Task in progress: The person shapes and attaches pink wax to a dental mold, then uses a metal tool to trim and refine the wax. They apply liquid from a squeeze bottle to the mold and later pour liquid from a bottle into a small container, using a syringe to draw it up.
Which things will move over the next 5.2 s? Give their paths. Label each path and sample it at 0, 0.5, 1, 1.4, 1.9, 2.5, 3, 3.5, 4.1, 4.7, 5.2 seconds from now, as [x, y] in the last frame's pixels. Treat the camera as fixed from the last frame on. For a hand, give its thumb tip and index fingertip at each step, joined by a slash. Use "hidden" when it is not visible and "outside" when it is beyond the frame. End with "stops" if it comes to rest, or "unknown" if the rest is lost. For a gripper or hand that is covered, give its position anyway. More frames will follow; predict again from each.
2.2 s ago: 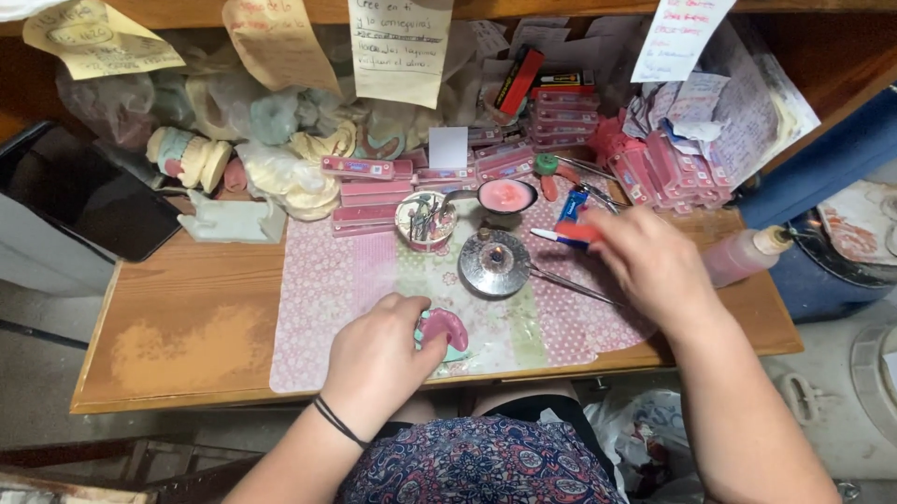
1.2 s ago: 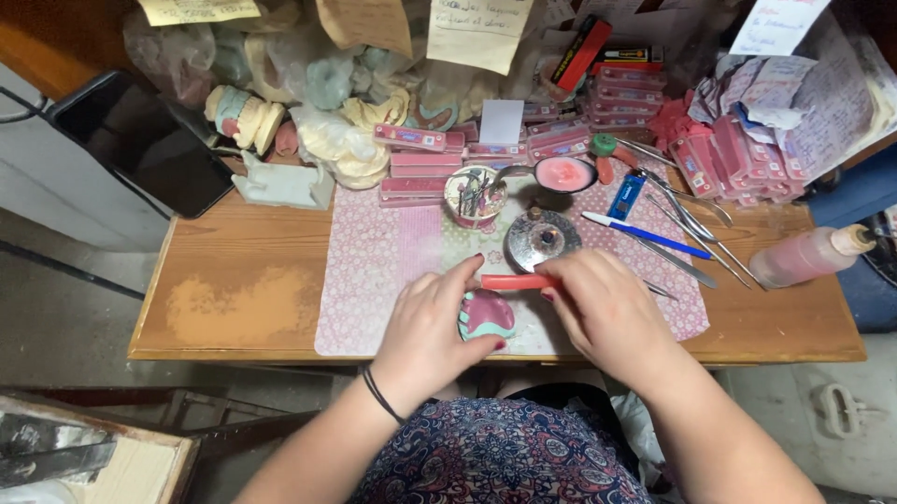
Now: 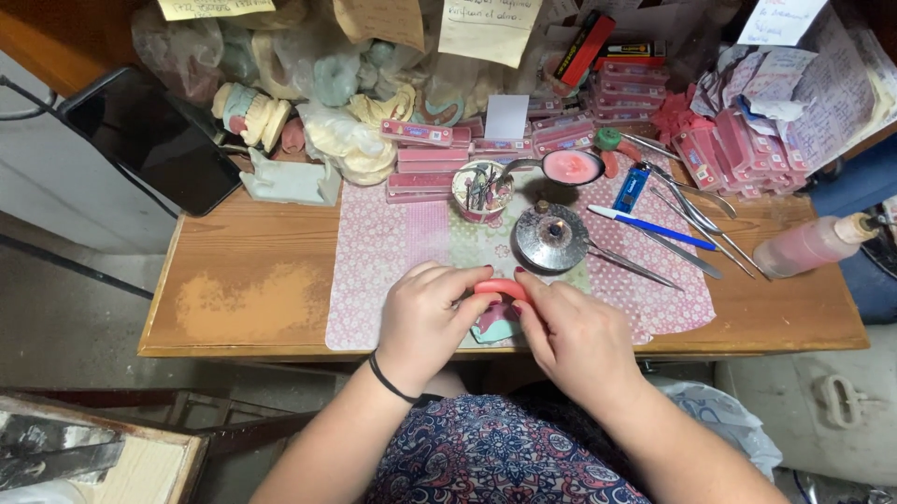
left hand: [491, 290]/[490, 271] [494, 283]/[489, 270] [455, 288]/[450, 277] [506, 344]/[486, 282] [506, 331]/[483, 280] [485, 297]/[479, 287] [483, 297]/[477, 289] [515, 337]/[488, 277] [493, 292]/[500, 273] stops

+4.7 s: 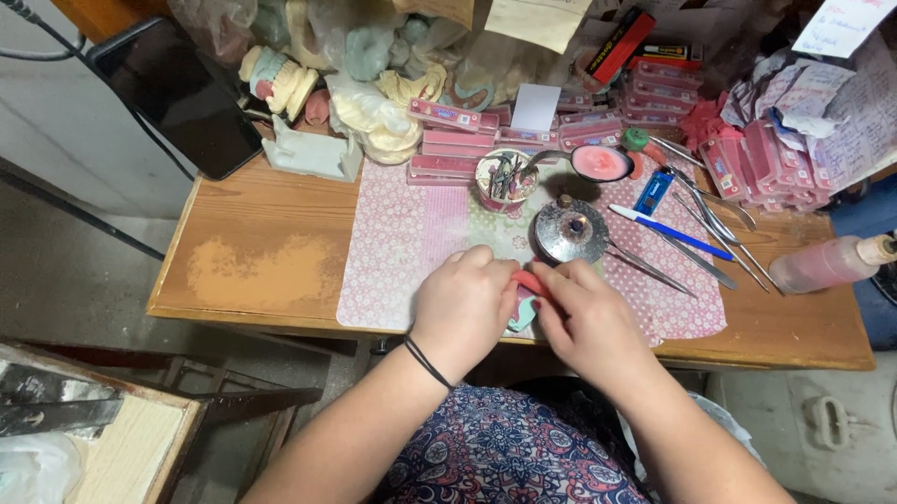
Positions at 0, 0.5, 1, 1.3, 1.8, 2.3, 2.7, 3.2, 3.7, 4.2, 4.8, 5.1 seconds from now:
teal dental mold with pink base plate: [523, 309] [523, 309] [530, 304] [469, 264] [456, 264] stops
long red wax strip: [527, 279] [531, 277] [552, 287] [601, 302] [616, 309] [614, 304] [616, 299] [615, 300] [617, 301] [572, 309] [560, 302] [508, 298]
flat metal scalpel: [694, 259] [694, 259] [694, 259] [694, 259] [694, 259] [692, 252] [716, 281] [638, 323] [624, 323] [707, 293] [728, 283] [728, 283]
left hand: [510, 283]/[513, 271] [513, 280]/[514, 270] [527, 332]/[522, 245] [475, 288]/[457, 214] [597, 318]/[600, 306] [599, 319]/[597, 305] [603, 318]/[596, 306] [604, 313]/[589, 314] [606, 316]/[591, 315] [578, 321]/[586, 307] [555, 312]/[570, 300] [515, 303]/[521, 281]
right hand: [540, 303]/[531, 268] [550, 293]/[546, 275] [573, 296]/[565, 287] [624, 318]/[618, 306] [692, 279]/[683, 268] [732, 268]/[722, 268] [722, 306]/[715, 286] [651, 360]/[639, 328] [643, 368]/[627, 332] [706, 301]/[700, 293] [567, 311]/[546, 311] [526, 318]/[531, 283]

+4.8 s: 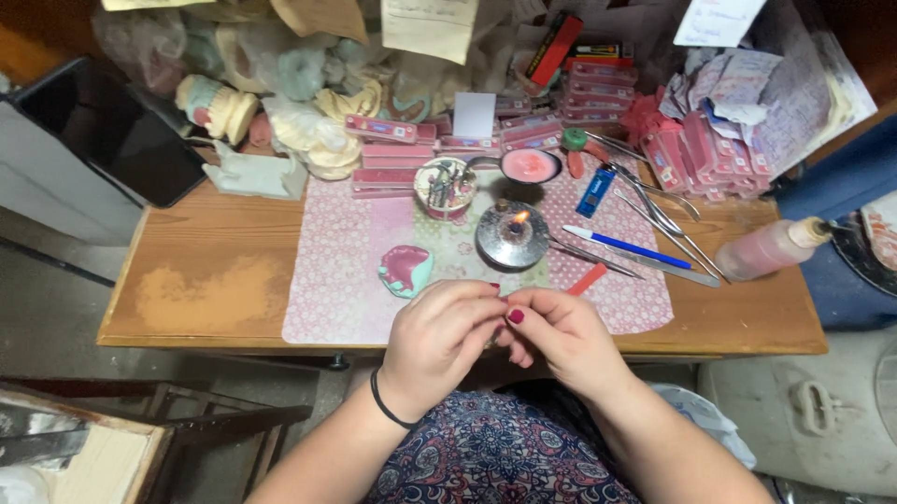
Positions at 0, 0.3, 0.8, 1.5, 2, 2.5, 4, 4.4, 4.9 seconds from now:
teal dental mold with pink base plate: [405, 270] [405, 270] [405, 270] [405, 270] [405, 270] [405, 270] [439, 301] stops
long red wax strip: [502, 302] [450, 301] [451, 296] [472, 306] [475, 313] [475, 311] [502, 218] [516, 218] [535, 221]
left hand: [494, 312]/[506, 300] [456, 306]/[459, 284] [440, 306]/[446, 274] [465, 315]/[465, 288] [465, 316]/[466, 296] [466, 313]/[468, 297] [431, 339]/[434, 258] stops
right hand: [512, 311]/[494, 312] [473, 320]/[477, 286] [460, 304]/[459, 277] [487, 314]/[486, 297] [490, 330]/[500, 308] [488, 327]/[497, 307] [535, 240]/[533, 231] [548, 244]/[544, 234] [564, 252]/[561, 245]

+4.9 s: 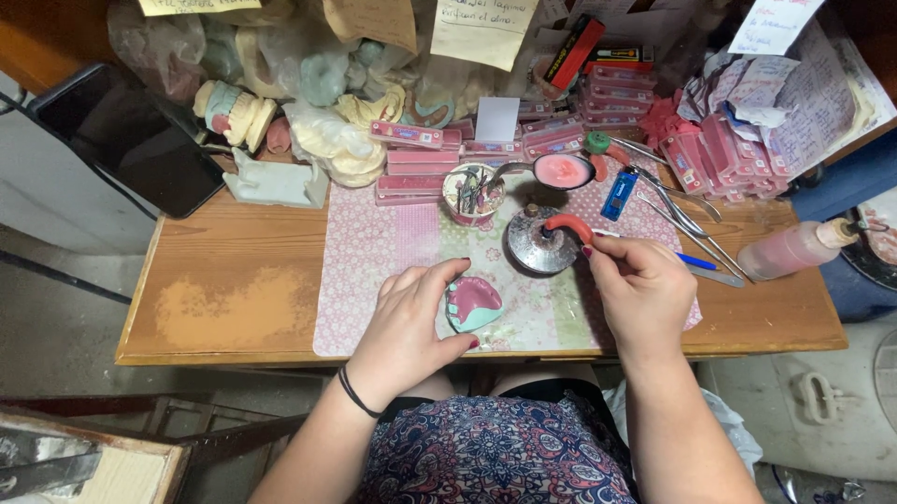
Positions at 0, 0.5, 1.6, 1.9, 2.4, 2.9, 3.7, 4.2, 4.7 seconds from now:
teal dental mold with pink base plate: [472, 302] [471, 302] [480, 305] [480, 304] [480, 304] [480, 304] [480, 304] [466, 288] [461, 276]
long red wax strip: [568, 221] [486, 274] [485, 274] [492, 280] [490, 278] [490, 280] [479, 277] [454, 280] [447, 264]
left hand: [465, 343]/[463, 262] [478, 319]/[471, 260] [473, 288]/[476, 267] [469, 284]/[477, 272] [471, 283]/[475, 273] [471, 283]/[475, 274] [433, 301]/[454, 254] [461, 324]/[450, 246] [454, 319]/[433, 243]
right hand: [596, 252]/[594, 244] [504, 301]/[502, 298] [499, 297]/[497, 297] [494, 296]/[504, 280] [495, 290]/[504, 289] [496, 296]/[513, 294] [507, 326]/[518, 308] [581, 289]/[580, 284] [622, 291]/[627, 279]

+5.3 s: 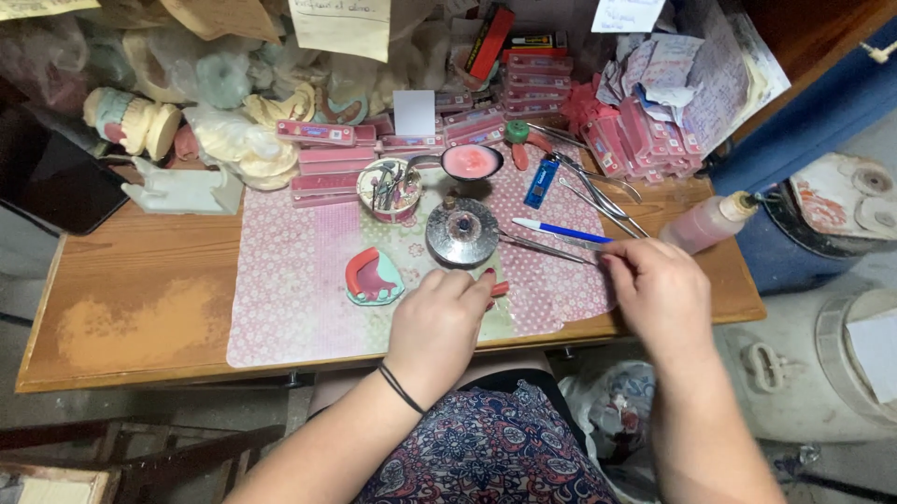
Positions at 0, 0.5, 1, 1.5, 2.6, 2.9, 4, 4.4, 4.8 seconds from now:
short red wax piece: [496, 290] [501, 289] [503, 287] [504, 286] [477, 296] [521, 318] [593, 179] stops
flat metal scalpel: [600, 252] [596, 257] [517, 297] [517, 300] [582, 271] [614, 278] stops
tiny red wax bit: hidden hidden hidden hidden [502, 292] [502, 292] [488, 291] [439, 310] [390, 329]
left hand: [484, 302]/[491, 275] [496, 297]/[486, 298] [506, 289]/[486, 298] [503, 291]/[487, 299] [485, 304]/[486, 289] [511, 331]/[512, 313] [432, 336]/[435, 328] [462, 381]/[463, 371] [396, 339]/[398, 328]
right hand: [609, 259]/[606, 254] [626, 270]/[615, 262] [540, 331]/[528, 300] [542, 335]/[528, 305] [592, 281]/[590, 275] [518, 325]/[514, 316] [490, 302]/[484, 287] [465, 383]/[439, 360] [412, 406]/[416, 325]

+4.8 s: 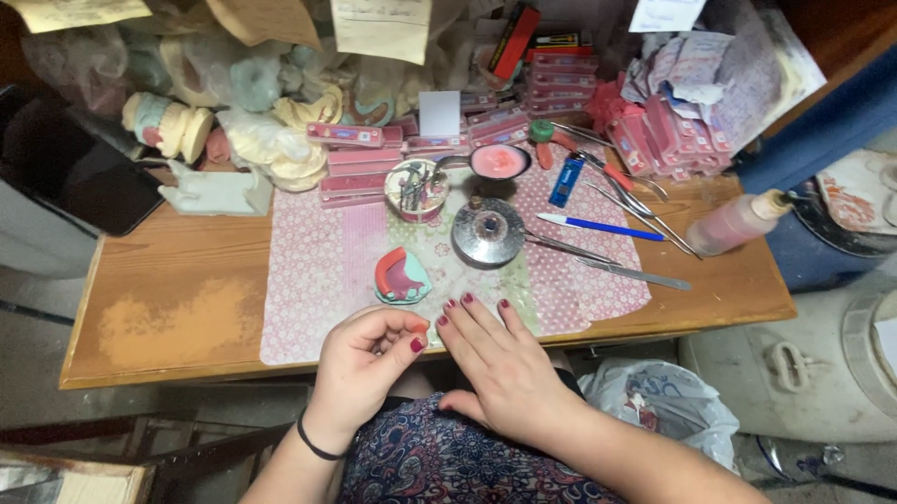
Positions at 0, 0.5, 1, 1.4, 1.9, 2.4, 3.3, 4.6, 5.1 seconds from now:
tiny red wax bit: [419, 329] [410, 324] hidden hidden hidden hidden [466, 246] hidden hidden
left hand: [423, 339]/[424, 328] [410, 337]/[411, 331] [503, 345]/[507, 338] [486, 362]/[487, 347] [482, 356]/[483, 348] [471, 357]/[474, 347] [400, 314]/[389, 230] [399, 312]/[388, 236] [405, 315]/[399, 246]
right hand: [438, 405]/[441, 325] [691, 355]/[731, 343] [498, 363]/[509, 338] [483, 371]/[480, 349] [481, 367]/[476, 347] [467, 366]/[468, 346] [471, 256]/[469, 236] [407, 297]/[419, 301] [411, 304]/[407, 290]

